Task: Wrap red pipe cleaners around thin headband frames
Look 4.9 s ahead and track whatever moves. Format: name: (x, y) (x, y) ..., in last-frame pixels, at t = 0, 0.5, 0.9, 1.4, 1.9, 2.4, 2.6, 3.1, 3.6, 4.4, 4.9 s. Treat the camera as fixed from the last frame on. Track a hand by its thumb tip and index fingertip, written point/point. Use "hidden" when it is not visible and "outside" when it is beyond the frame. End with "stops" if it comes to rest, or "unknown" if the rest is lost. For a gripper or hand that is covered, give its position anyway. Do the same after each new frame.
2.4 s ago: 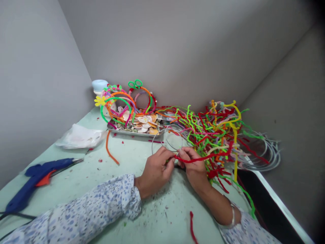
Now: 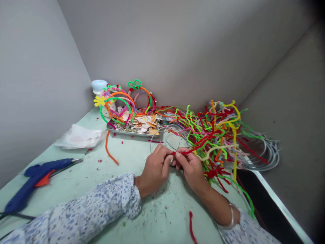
red pipe cleaner: (199, 146) (199, 146) (201, 148) (190, 141) (187, 136) (173, 135) (173, 135) (175, 135) (179, 138) stops
right hand: (177, 152)/(176, 156) (177, 153)/(175, 156) (177, 153)/(174, 154) (176, 153)/(177, 151) (175, 152)/(176, 155) (176, 152)/(175, 154) (178, 153)/(174, 153) (176, 152)/(173, 153) (178, 151)/(176, 156) (178, 154)/(176, 149) (175, 158)/(175, 153)

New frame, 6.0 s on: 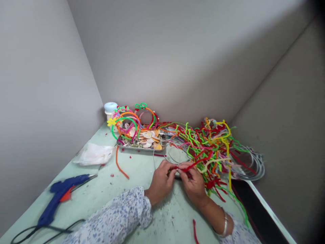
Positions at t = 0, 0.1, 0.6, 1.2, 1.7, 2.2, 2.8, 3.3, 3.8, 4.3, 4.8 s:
red pipe cleaner: (196, 163) (195, 162) (198, 172) (198, 169) (196, 166) (194, 165) (194, 164) stops
left hand: (175, 170)/(178, 169) (175, 170)/(178, 170) (176, 173)/(180, 171) (175, 172)/(179, 171) (174, 170)/(177, 171) (174, 170)/(176, 173) (174, 171)/(177, 174) stops

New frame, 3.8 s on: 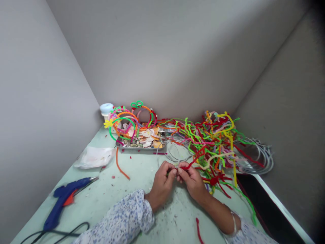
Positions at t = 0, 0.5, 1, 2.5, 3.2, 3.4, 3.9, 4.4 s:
red pipe cleaner: (194, 159) (194, 159) (194, 158) (194, 157) (193, 158) (194, 157) (194, 157) (188, 157)

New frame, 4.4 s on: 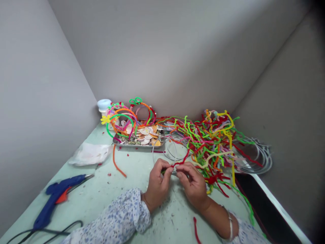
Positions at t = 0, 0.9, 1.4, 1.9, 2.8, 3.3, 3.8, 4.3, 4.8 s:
red pipe cleaner: (186, 155) (176, 148) (177, 152) (176, 150) (175, 151) (175, 151) (175, 155) (176, 154) (169, 155)
left hand: (170, 168)/(171, 170) (174, 170)/(175, 172) (177, 172)/(178, 175) (177, 172)/(178, 175) (177, 171)/(178, 175) (176, 170)/(177, 172) (177, 174)/(179, 175) (178, 174)/(180, 176) (178, 175)/(181, 177)
right hand: (179, 172)/(177, 170) (179, 170)/(177, 169) (180, 167)/(182, 175) (180, 166)/(182, 174) (179, 166)/(181, 172) (180, 165)/(180, 171) (179, 163)/(180, 171) (180, 166)/(179, 163) (178, 162)/(179, 161)

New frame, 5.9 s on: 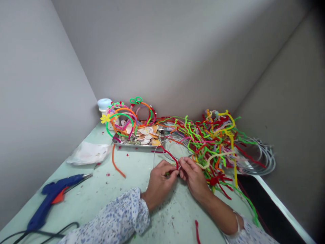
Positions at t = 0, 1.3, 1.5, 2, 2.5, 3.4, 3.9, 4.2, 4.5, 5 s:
red pipe cleaner: (171, 155) (166, 157) (167, 159) (167, 173) (168, 172) (171, 169) (188, 184) (174, 182) (174, 178) (175, 186)

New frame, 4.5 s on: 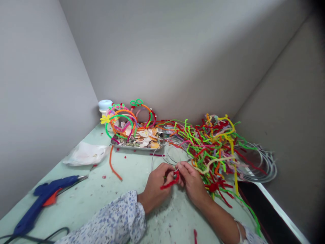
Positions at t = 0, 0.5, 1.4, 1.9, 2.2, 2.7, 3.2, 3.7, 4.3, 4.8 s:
red pipe cleaner: (172, 183) (173, 192) (189, 198) (190, 199) (191, 199) (188, 196) (185, 182) (197, 186) (196, 183) (196, 183)
right hand: (179, 164)/(176, 171) (177, 164)/(177, 172) (176, 165)/(175, 170) (177, 165)/(174, 169) (177, 165)/(174, 170) (179, 164)/(174, 165) (171, 173)/(175, 167) (174, 169)/(174, 170) stops

